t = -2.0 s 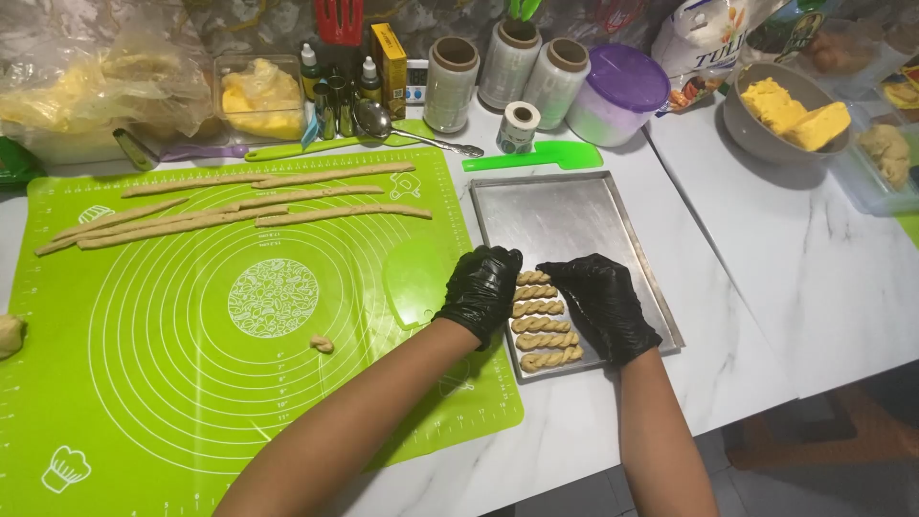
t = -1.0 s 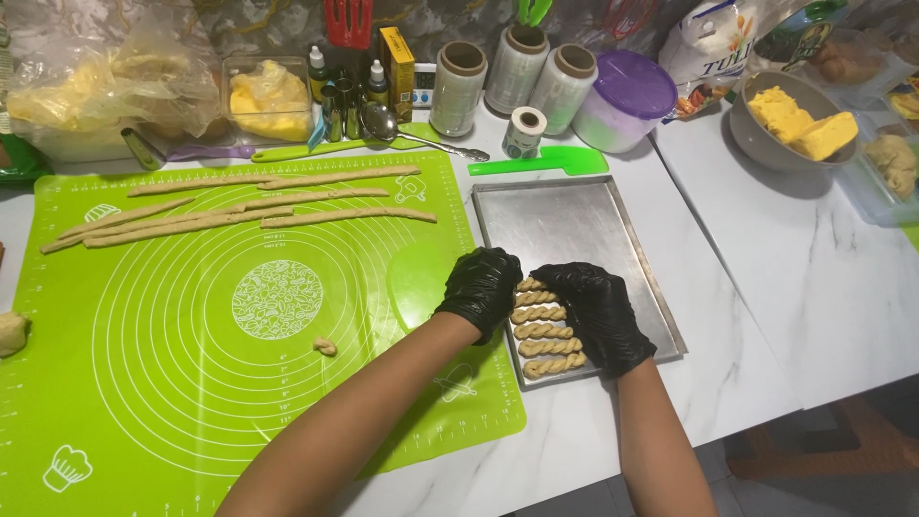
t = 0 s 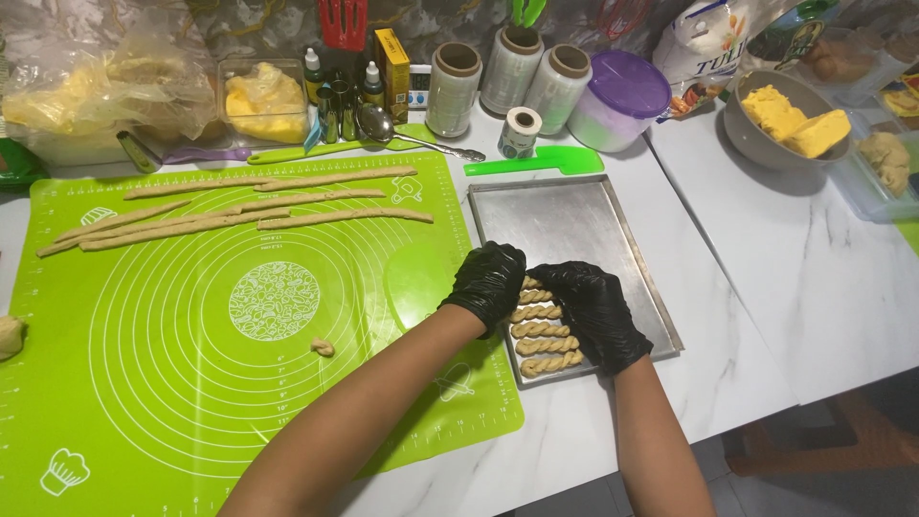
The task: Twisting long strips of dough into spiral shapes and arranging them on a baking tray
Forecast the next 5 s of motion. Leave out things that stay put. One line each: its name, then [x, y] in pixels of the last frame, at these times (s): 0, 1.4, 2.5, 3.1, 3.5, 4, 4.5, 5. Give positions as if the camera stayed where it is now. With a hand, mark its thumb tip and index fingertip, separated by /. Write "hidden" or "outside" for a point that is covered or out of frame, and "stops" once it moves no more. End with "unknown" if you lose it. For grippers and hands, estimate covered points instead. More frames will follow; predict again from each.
left hand: [511, 284]/[512, 274] [541, 279]/[527, 275] [517, 263]/[513, 260] [515, 286]/[508, 276] [511, 290]/[508, 273] [344, 259]/[333, 213] [327, 356]/[325, 329] outside
right hand: [542, 286]/[537, 271] [537, 288]/[534, 273] [538, 289]/[529, 275] [543, 285]/[533, 274] [538, 288]/[530, 276] [549, 261]/[550, 254] [380, 274]/[375, 259] [370, 318]/[343, 295]

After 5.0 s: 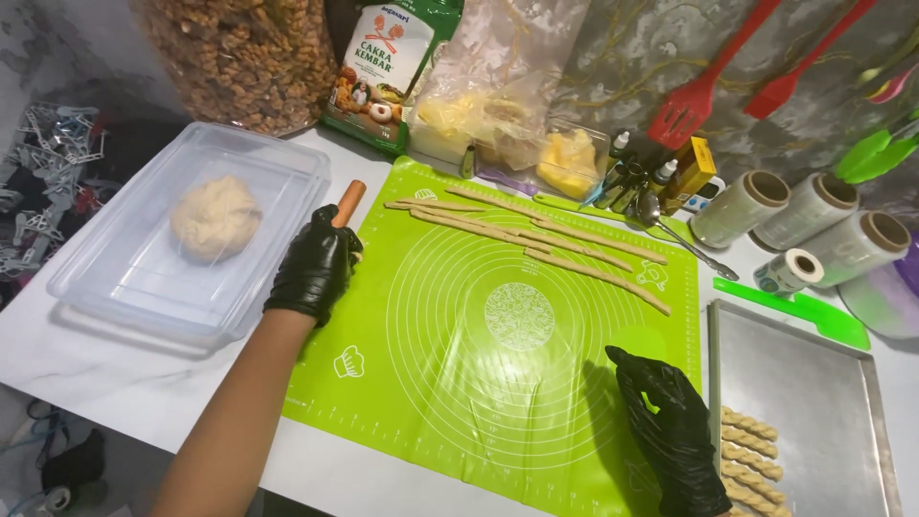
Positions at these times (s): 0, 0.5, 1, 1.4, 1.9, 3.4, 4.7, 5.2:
long dough strip: [600, 274] [600, 274] [600, 274] [600, 274] [592, 274] [533, 340] [489, 344] [503, 347]
left hand: [340, 232]/[349, 217] [365, 243]/[371, 253] [372, 251]/[382, 250] [489, 272]/[491, 254] [552, 256]/[529, 257] [472, 291]/[466, 264] [430, 323]/[433, 287] [460, 365]/[459, 312]
right hand: [624, 381]/[616, 351] [629, 379]/[621, 350] [630, 380]/[633, 344] [642, 372]/[646, 348] [617, 378]/[634, 358] [590, 371]/[588, 355] [560, 361]/[575, 322] [536, 378]/[561, 323]

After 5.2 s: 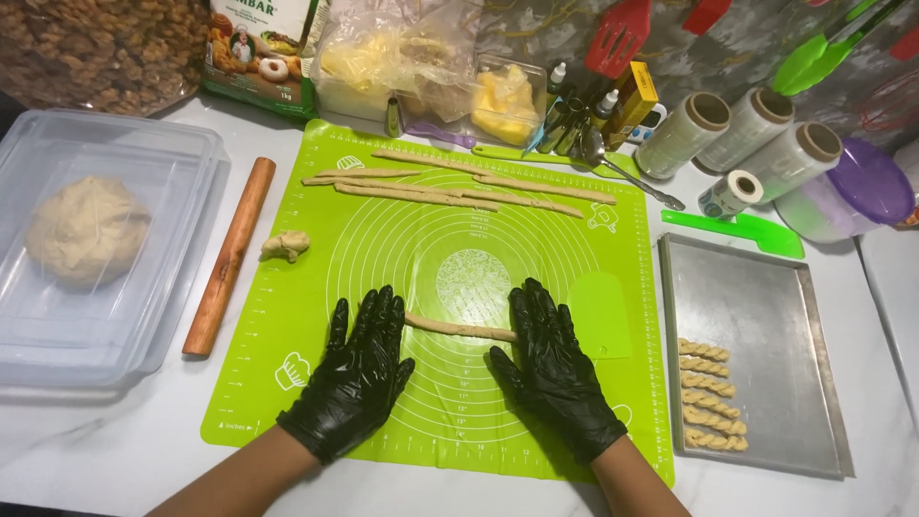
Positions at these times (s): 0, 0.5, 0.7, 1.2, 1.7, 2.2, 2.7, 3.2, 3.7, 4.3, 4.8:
left hand: [412, 358]/[401, 303] [374, 308]/[422, 275] [377, 301]/[402, 283] [378, 351]/[406, 306] [375, 300]/[401, 270] [368, 297]/[392, 284] [376, 337]/[398, 301] [368, 302]/[397, 287] [368, 338]/[404, 295] [374, 332]/[405, 296] [367, 305]/[392, 286]
right hand: [496, 356]/[514, 293] [527, 394]/[499, 347] [519, 385]/[499, 343] [529, 364]/[526, 338] [522, 365]/[511, 324] [529, 373]/[503, 337] [528, 344]/[518, 301] [521, 356]/[515, 316] [530, 355]/[525, 313] [529, 361]/[520, 319] [530, 364]/[520, 318]

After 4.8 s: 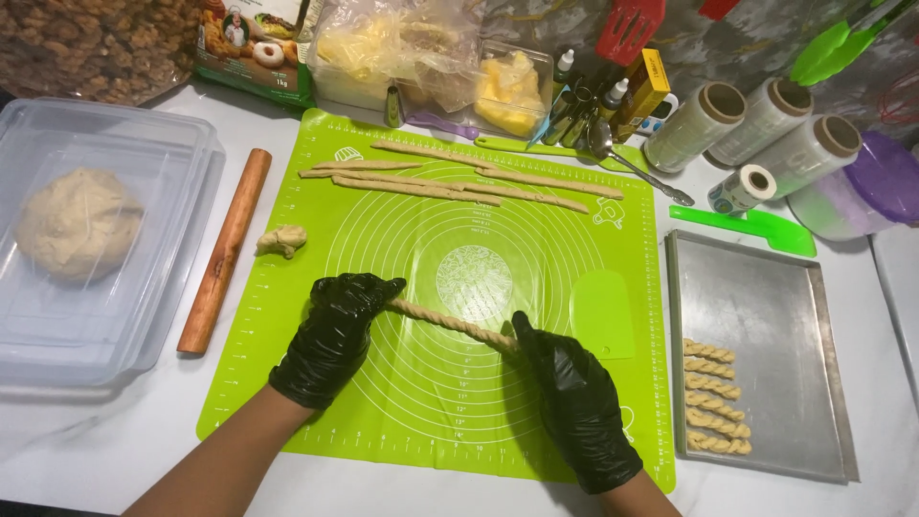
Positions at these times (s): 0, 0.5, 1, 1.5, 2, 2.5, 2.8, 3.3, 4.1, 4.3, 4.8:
long dough strip: [452, 323] [455, 316] [457, 319] [455, 320] [455, 321] [453, 321] [455, 325] [469, 377] [468, 399] [477, 399] [477, 416]
left hand: [365, 304]/[390, 285] [362, 337]/[398, 294] [368, 332]/[398, 295] [362, 313]/[398, 284] [355, 298]/[383, 286] [352, 298]/[373, 281] [377, 315]/[384, 298] [440, 353]/[457, 335] [445, 378]/[456, 359] [452, 375]/[488, 364] [461, 402]/[488, 399]
right hand: [532, 365]/[521, 319] [536, 372]/[522, 325] [526, 367]/[518, 323] [532, 377]/[520, 337] [537, 379]/[530, 330] [530, 374]/[535, 359] [529, 363]/[527, 342] [508, 375]/[509, 351] [484, 397]/[492, 385] [491, 401]/[491, 387] [502, 430]/[490, 419]

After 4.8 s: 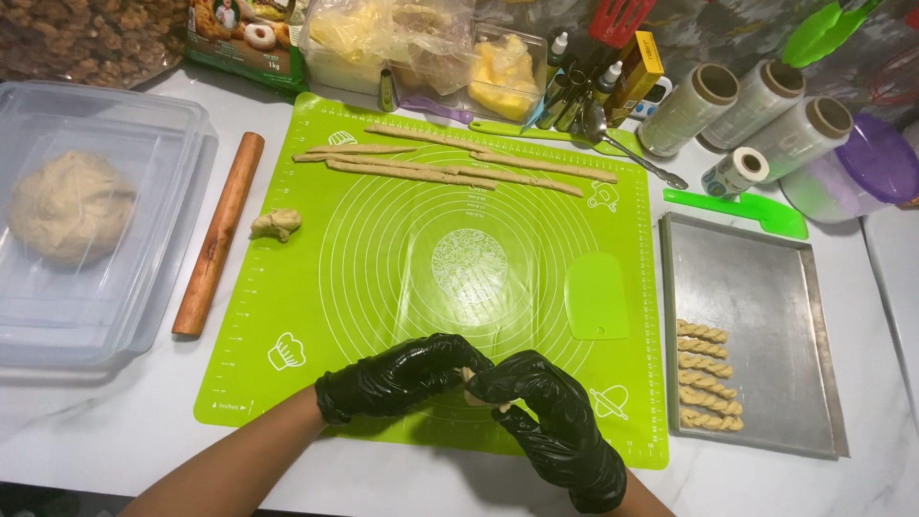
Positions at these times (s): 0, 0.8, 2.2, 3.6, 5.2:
long dough strip: [472, 389] [472, 404] [469, 363] [464, 332] [462, 321]
left hand: [457, 377]/[483, 374] [478, 404]/[471, 420] [459, 371]/[481, 340] [446, 336]/[461, 316] [427, 340]/[447, 321]
right hand: [498, 401]/[486, 391] [505, 379]/[493, 361] [544, 361]/[515, 342] [502, 344]/[497, 323] [482, 338]/[495, 313]

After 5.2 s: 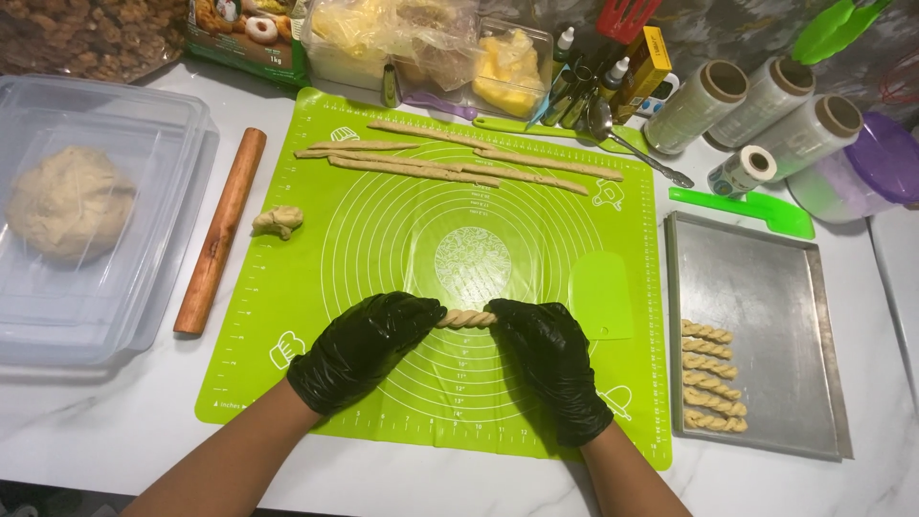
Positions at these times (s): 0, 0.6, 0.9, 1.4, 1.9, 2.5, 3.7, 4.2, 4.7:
long dough strip: [465, 319] [459, 323] [476, 325] [483, 328] [478, 333] [452, 323] [454, 322] [450, 323] [636, 338]
green plastic dough scraper: [602, 294] [602, 294] [602, 294] [598, 285] [549, 306] [494, 290] [577, 274] stops
left hand: [430, 338]/[450, 319] [436, 333]/[469, 299] [440, 341]/[481, 328] [407, 335]/[482, 325] [412, 341]/[480, 325] [437, 326]/[438, 291] [421, 324]/[446, 301] [450, 340]/[461, 306] [626, 348]/[629, 327]
right hand: [484, 335]/[498, 311] [485, 310]/[495, 304] [517, 311]/[528, 284] [565, 300]/[627, 285] [545, 331]/[570, 295] [493, 330]/[505, 264] [521, 302]/[519, 282] [469, 322]/[475, 310] [666, 341]/[663, 334]

